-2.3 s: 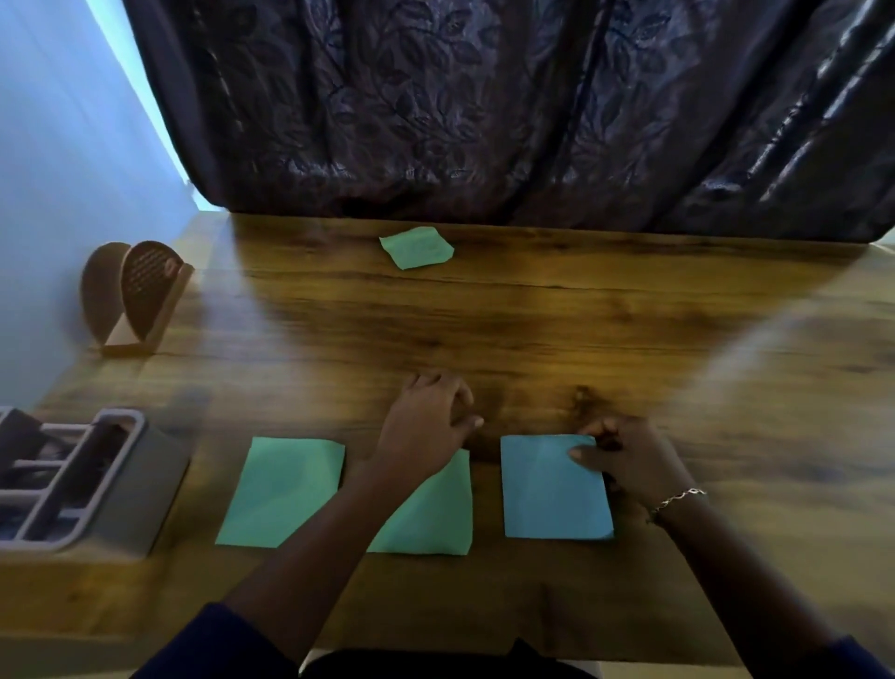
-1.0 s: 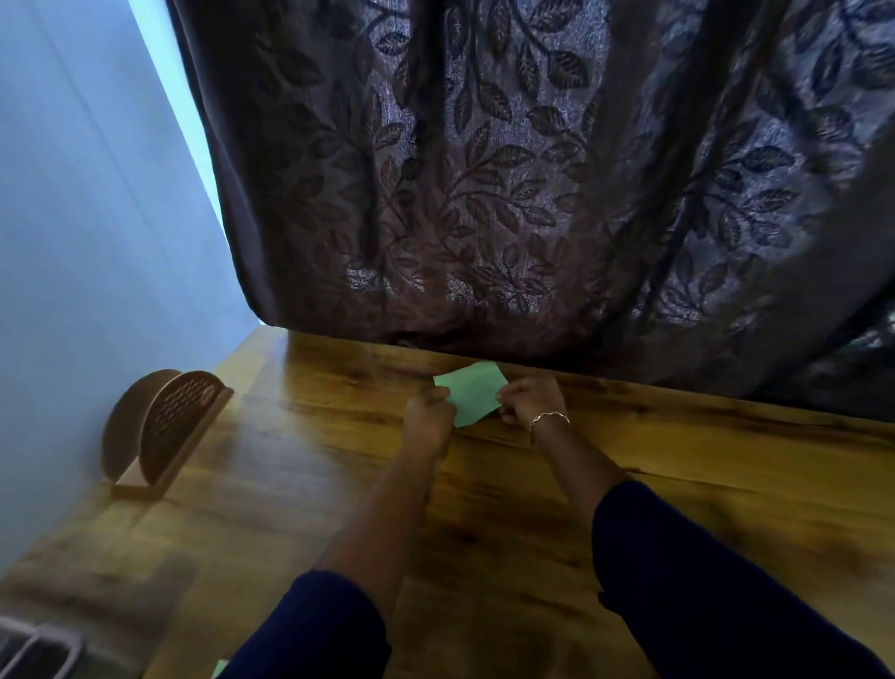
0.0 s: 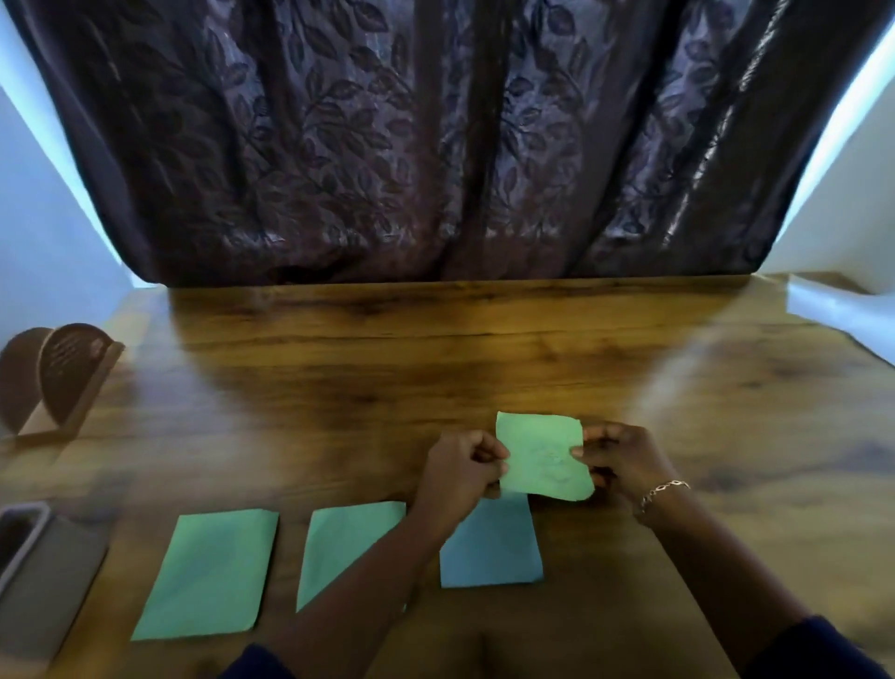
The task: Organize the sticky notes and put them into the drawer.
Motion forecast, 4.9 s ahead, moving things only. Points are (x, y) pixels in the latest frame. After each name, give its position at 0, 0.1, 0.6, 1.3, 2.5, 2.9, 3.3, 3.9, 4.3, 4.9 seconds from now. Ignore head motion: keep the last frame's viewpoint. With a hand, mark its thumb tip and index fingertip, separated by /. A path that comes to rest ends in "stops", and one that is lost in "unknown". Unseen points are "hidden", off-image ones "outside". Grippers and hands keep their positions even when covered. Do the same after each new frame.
green sticky note with writing: (543, 455) (561, 474) (596, 517) (594, 501) stops
left hand: (505, 463)/(509, 457) (520, 476)/(524, 472) (514, 499)/(514, 481) outside outside outside outside outside outside outside
right hand: (570, 459)/(574, 444) (589, 474)/(591, 457) (618, 503)/(625, 485) outside outside outside outside outside outside outside

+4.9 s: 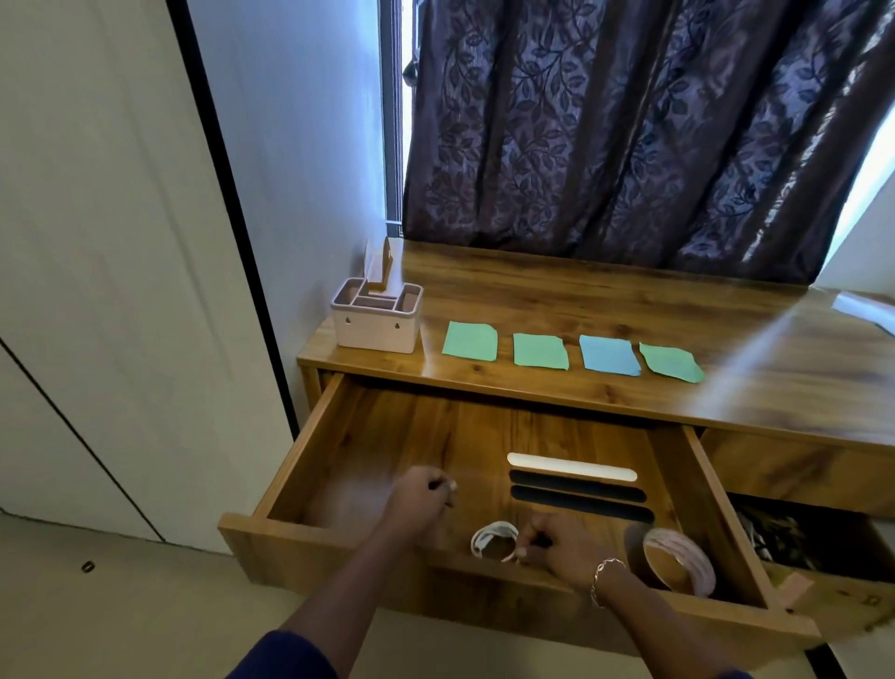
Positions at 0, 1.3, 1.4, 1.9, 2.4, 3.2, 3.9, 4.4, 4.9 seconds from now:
plain green sticky note: (471, 342) (471, 342) (471, 342) (471, 342) (471, 342) (471, 342) (471, 342) (466, 330) (430, 349)
pale pink desk organizer: (376, 314) (380, 315) (390, 321) (394, 403) (370, 469) (345, 470) (344, 460) stops
left hand: (450, 481)/(457, 490) (327, 271)/(347, 287) (329, 275)/(344, 290) (344, 413)/(362, 377) (344, 475)/(351, 472) (343, 470)/(348, 466) (423, 340)/(427, 340) (447, 347)/(445, 350) (403, 373)/(405, 372)
right hand: (514, 550)/(516, 552) (413, 291)/(407, 299) (422, 298)/(419, 306) (441, 370)/(433, 360) (405, 429)/(390, 421) (380, 428)/(375, 422) (481, 354)/(475, 343) (483, 365)/(472, 353) (458, 381)/(456, 378)

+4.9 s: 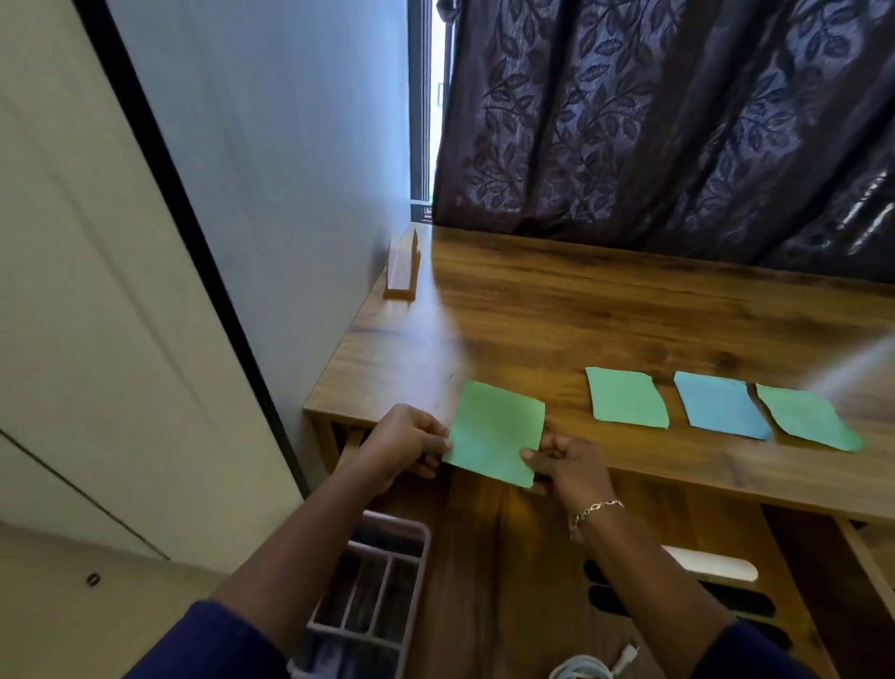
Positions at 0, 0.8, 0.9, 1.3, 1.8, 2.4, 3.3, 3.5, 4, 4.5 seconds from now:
plain green sticky note: (495, 433) (412, 487) (412, 488) (419, 486) stops
plain green sticky note: (626, 398) (626, 398) (626, 398) (626, 398) (626, 398) (621, 399) (491, 498) (478, 501) (472, 501) (489, 500)
left hand: (446, 444)/(451, 445) (389, 479)/(392, 455) (390, 480)/(392, 453) (434, 457)/(436, 432) (574, 412)/(579, 387) (584, 433)/(596, 402) (438, 472)/(458, 457) (423, 482)/(445, 458) (422, 477)/(446, 452) (497, 448)/(506, 436)
right hand: (523, 455)/(521, 452) (424, 495)/(441, 487) (424, 498)/(442, 491) (471, 495)/(477, 492) (632, 413)/(636, 422) (645, 400)/(654, 408) (514, 510)/(515, 507) (500, 513)/(509, 506) (496, 510)/(506, 490) (537, 490)/(535, 487)

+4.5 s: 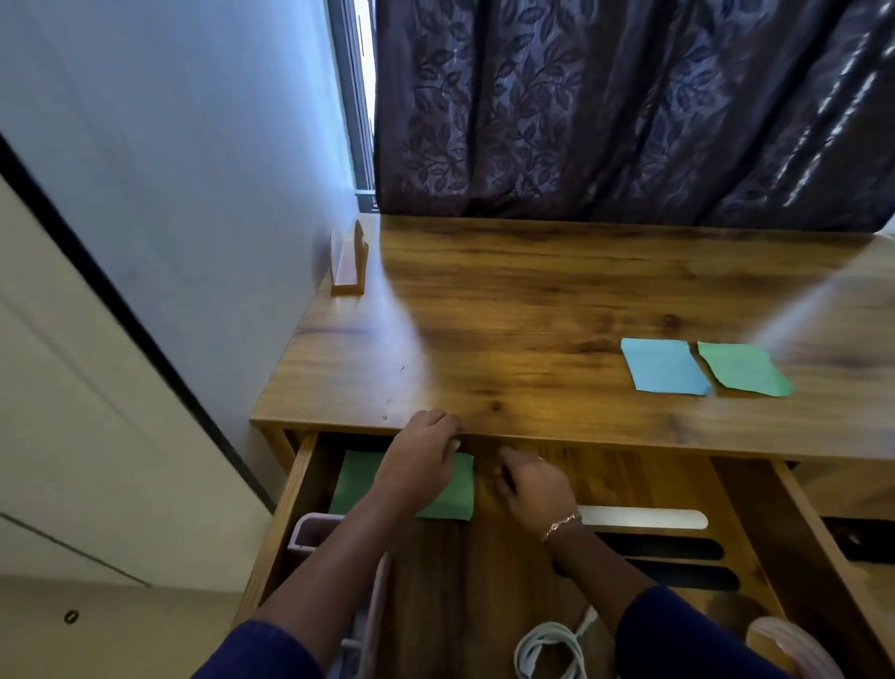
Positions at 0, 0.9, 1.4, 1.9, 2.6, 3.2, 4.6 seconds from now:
blue sticky note: (664, 367) (660, 362) (654, 378) (523, 500) (445, 636) (434, 641) hidden
left hand: (453, 432)/(462, 419) (628, 359)/(636, 359) (621, 372)/(625, 373) (481, 480)/(474, 495) (441, 513)/(440, 494) (450, 496)/(450, 482) (704, 414)/(697, 369)
right hand: (499, 467)/(497, 464) (697, 369)/(697, 353) (677, 372)/(681, 372) (552, 462)/(552, 457) (476, 584)/(469, 579) (474, 594)/(478, 592) (749, 415)/(757, 418)

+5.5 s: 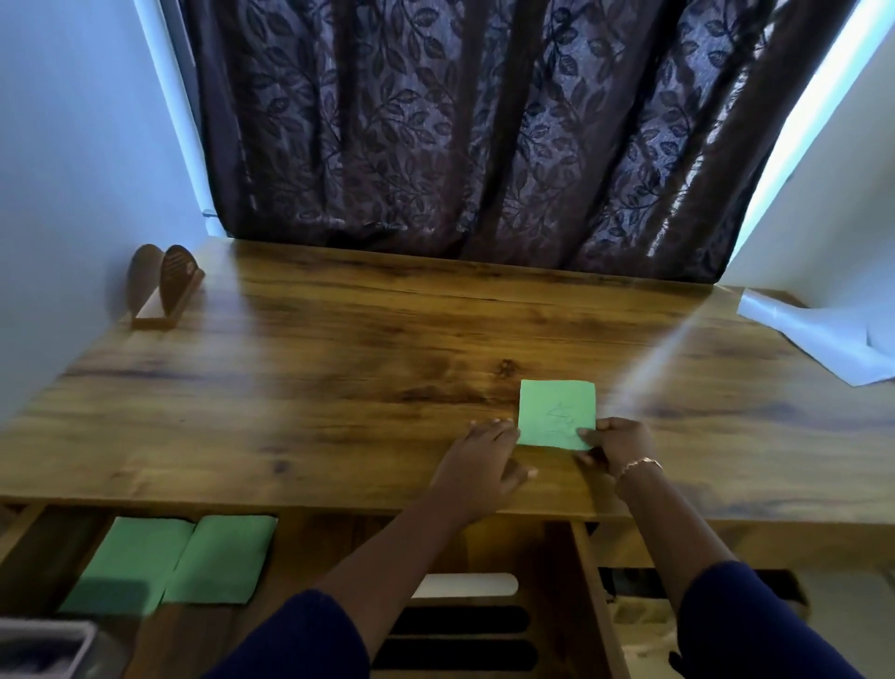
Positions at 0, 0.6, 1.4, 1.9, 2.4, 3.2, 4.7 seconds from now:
green sticky note with writing: (557, 414) (269, 610) outside outside outside outside hidden
wooden drawer: (315, 595) (315, 595) (315, 595) (315, 595) (315, 595) outside (304, 568)
left hand: (532, 462)/(520, 416) (202, 512)/(214, 509) (149, 584)/(169, 565) (140, 605)/(167, 584) (132, 630)/(163, 610) outside (293, 588)/(305, 518)
right hand: (575, 437)/(581, 435) (304, 636)/(306, 625) outside outside outside/(195, 664) outside (289, 581)/(332, 487)

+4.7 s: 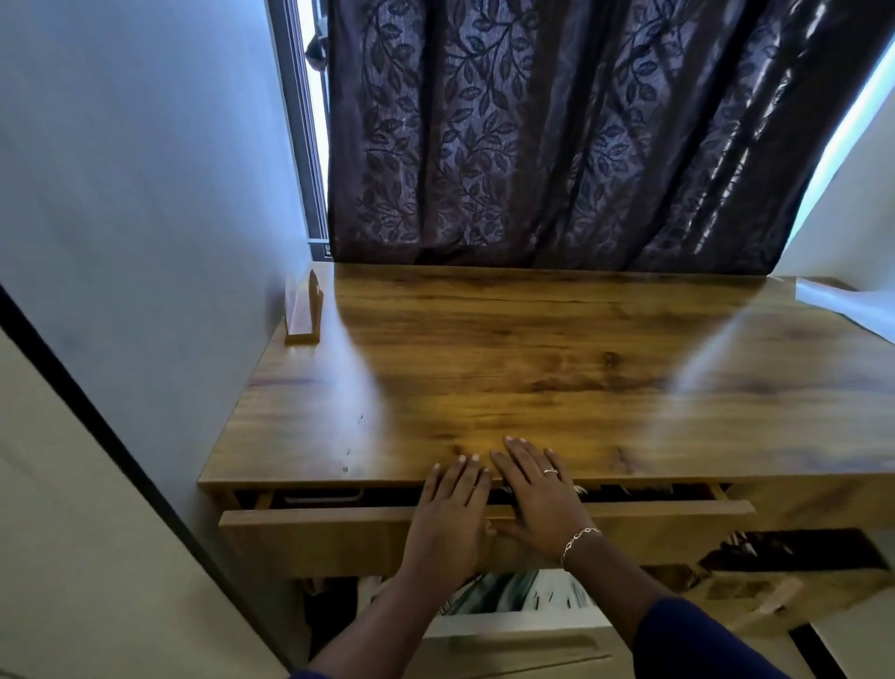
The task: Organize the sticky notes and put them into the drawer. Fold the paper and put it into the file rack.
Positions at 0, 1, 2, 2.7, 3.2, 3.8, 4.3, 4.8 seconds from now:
wooden drawer: (487, 535) (489, 511) hidden hidden hidden hidden hidden hidden
white paper sheet: hidden hidden outside outside outside (894, 302) (837, 342) (872, 317)
left hand: (484, 551)/(483, 492) (535, 478)/(515, 438) (785, 388)/(739, 361) (819, 366)/(792, 362) (891, 336)/(869, 316) (870, 304)/(867, 314) (818, 317)/(825, 320) (871, 289)/(852, 305)
right hand: (482, 544)/(497, 466) (531, 503)/(516, 449) (763, 412)/(754, 391) (850, 366)/(846, 351) outside outside (887, 306)/(868, 318) (856, 309)/(853, 313)

